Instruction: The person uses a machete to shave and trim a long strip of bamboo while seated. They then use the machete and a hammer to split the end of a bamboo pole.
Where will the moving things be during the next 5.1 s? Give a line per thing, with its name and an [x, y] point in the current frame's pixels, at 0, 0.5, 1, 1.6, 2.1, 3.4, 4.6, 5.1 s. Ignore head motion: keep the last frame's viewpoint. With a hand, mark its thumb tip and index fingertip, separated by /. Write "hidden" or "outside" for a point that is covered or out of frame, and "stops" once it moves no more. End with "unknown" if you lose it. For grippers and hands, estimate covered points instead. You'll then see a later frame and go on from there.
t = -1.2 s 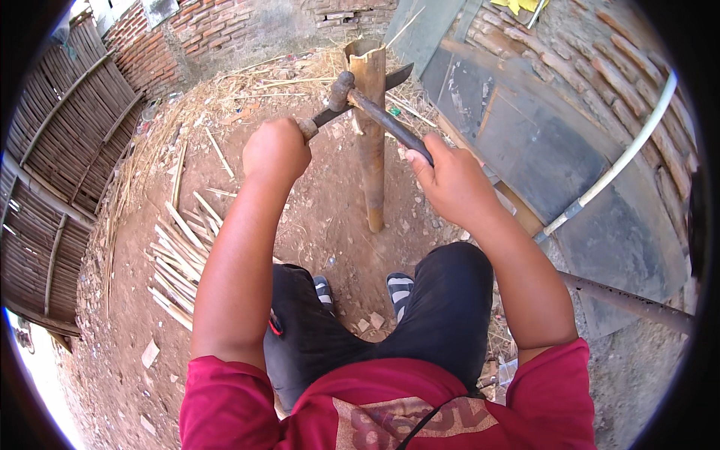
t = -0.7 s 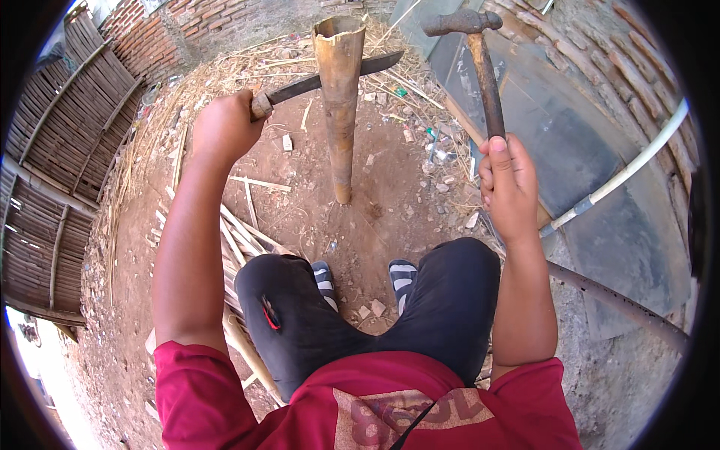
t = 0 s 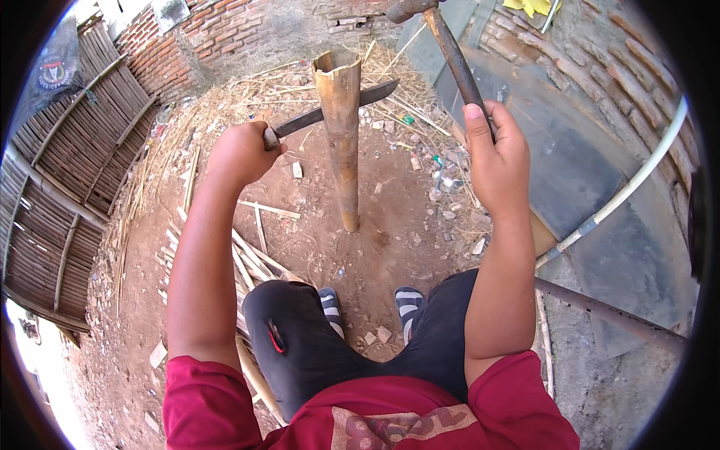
dark-handled metal hammer: [448, 47] [447, 74] [423, 100] [421, 101] [436, 82] [414, 84] [406, 91] [420, 75]
machete with dark blade: [321, 112] [327, 109] [331, 116] [327, 113] [322, 117] [313, 124] stops
thick hollow bamboo pole: [343, 137] [349, 135] [353, 140] [348, 137] [345, 141] [335, 144] stops
left hand: [285, 149]/[262, 145] [285, 145]/[267, 139] [285, 148]/[270, 141] [281, 148]/[266, 142] [276, 149]/[263, 144] [263, 155]/[255, 151] [264, 160]/[256, 154] [259, 161]/[253, 155]
right hand: [465, 106]/[464, 118] [448, 134]/[450, 137] [444, 142]/[452, 143] [444, 142]/[446, 146] [445, 133]/[446, 140] [431, 136]/[435, 144] [429, 126]/[434, 134] [434, 120]/[438, 128]

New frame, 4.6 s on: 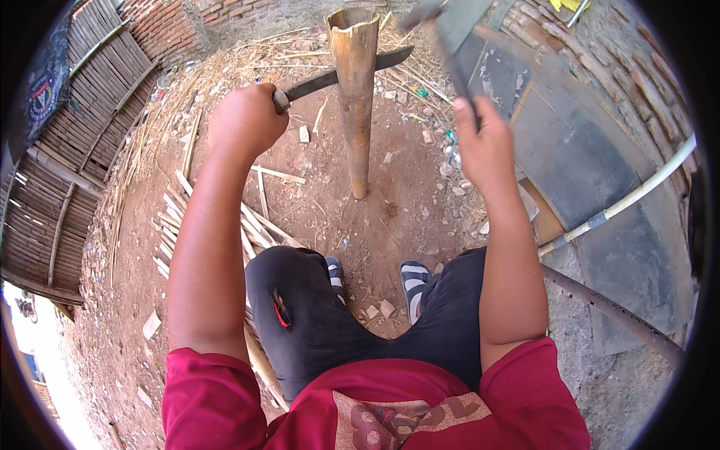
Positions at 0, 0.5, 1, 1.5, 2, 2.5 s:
dark-handled metal hammer: [446, 54] [462, 40] [471, 56] [442, 52] [477, 50] [440, 58]
right hand: [469, 92]/[469, 102] [475, 86]/[473, 96] [464, 93]/[467, 106] [456, 97]/[459, 109] [453, 95]/[459, 109] [460, 88]/[469, 105]

